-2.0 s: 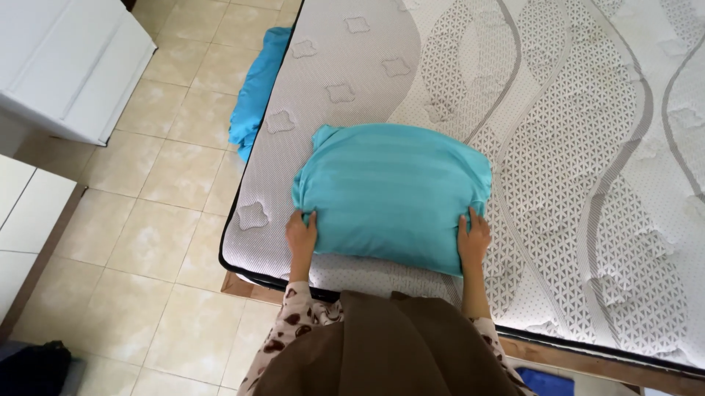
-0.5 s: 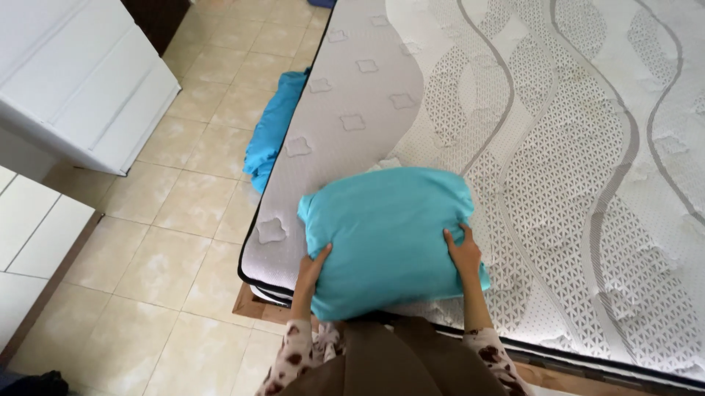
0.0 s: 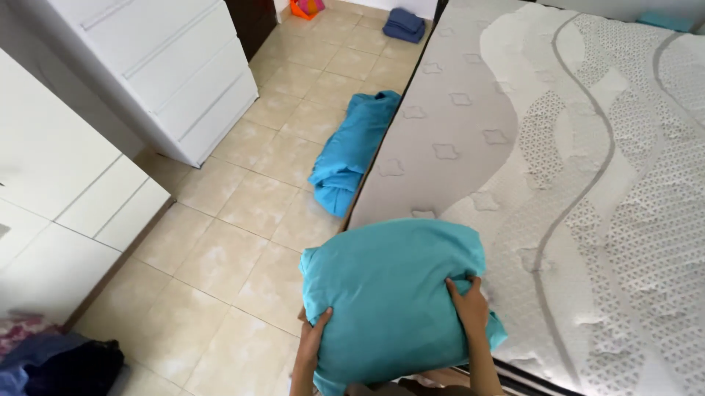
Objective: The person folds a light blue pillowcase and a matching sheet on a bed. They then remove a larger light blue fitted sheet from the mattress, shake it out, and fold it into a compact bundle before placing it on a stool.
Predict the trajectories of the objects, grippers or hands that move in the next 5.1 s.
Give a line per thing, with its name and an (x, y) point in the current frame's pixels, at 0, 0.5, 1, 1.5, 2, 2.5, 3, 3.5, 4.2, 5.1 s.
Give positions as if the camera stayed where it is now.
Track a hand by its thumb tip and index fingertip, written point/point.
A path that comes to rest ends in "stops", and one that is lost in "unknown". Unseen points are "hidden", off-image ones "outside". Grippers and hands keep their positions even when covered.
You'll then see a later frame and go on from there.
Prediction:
folded light blue fitted sheet bundle: (394, 299) (346, 293) (276, 245) (237, 173) (253, 110) (294, 80) (319, 48) (353, 24) outside outside
left hand: (331, 310)/(319, 308) (280, 312)/(274, 310) (225, 267)/(217, 269) (195, 206)/(190, 210) (215, 109)/(213, 110) (268, 81)/(270, 80) (284, 60)/(286, 71) (340, 17)/(341, 25) outside/(423, 4) outside
right hand: (448, 282)/(472, 277) (398, 274)/(423, 267) (328, 217)/(343, 210) (286, 154)/(298, 146) (302, 134)/(313, 137) (337, 104)/(349, 111) (351, 46)/(360, 49) (381, 50)/(385, 59) (461, 16)/(463, 24) outside

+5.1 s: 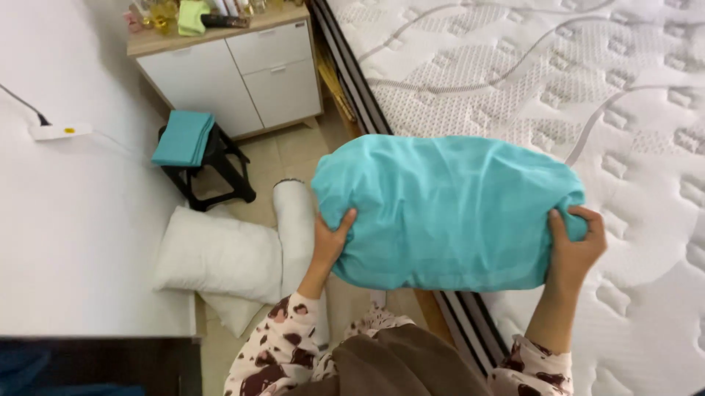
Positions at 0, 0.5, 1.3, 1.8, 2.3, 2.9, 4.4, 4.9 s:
folded light blue fitted sheet bundle: (446, 213) (484, 133) (492, 160) stops
stack of folded light blue pillowcases: (184, 139) (184, 139) (184, 139) (184, 139) (184, 139) (273, 79) (372, 174) (565, 125)
left hand: (352, 211)/(346, 201) (409, 155)/(391, 138) (281, 239)/(280, 243) (233, 215)/(235, 217) (268, 166)/(270, 170) (283, 139)/(262, 146) (411, 178)/(435, 196) (519, 114)/(538, 134)
right hand: (549, 212)/(564, 211) (535, 169)/(560, 163) (365, 175)/(366, 171) (293, 160)/(291, 162) (325, 152)/(330, 157) (326, 147)/(343, 132) (339, 206)/(329, 224) (561, 159)/(591, 187)

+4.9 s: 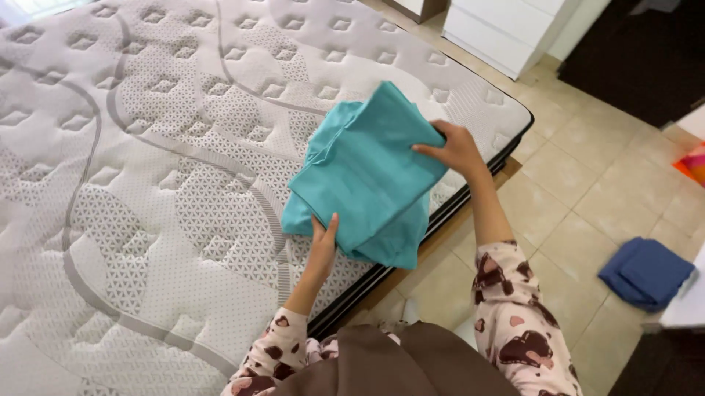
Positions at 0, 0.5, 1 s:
folded light blue fitted sheet bundle: (369, 220) (369, 220) (341, 199)
stack of folded light blue pillowcases: (369, 165) (350, 155) (349, 185)
left hand: (337, 216)/(323, 204) (334, 214)/(310, 229) (332, 221)/(302, 253)
right hand: (414, 151)/(425, 130) (368, 117)/(370, 97) (360, 151)/(364, 117)

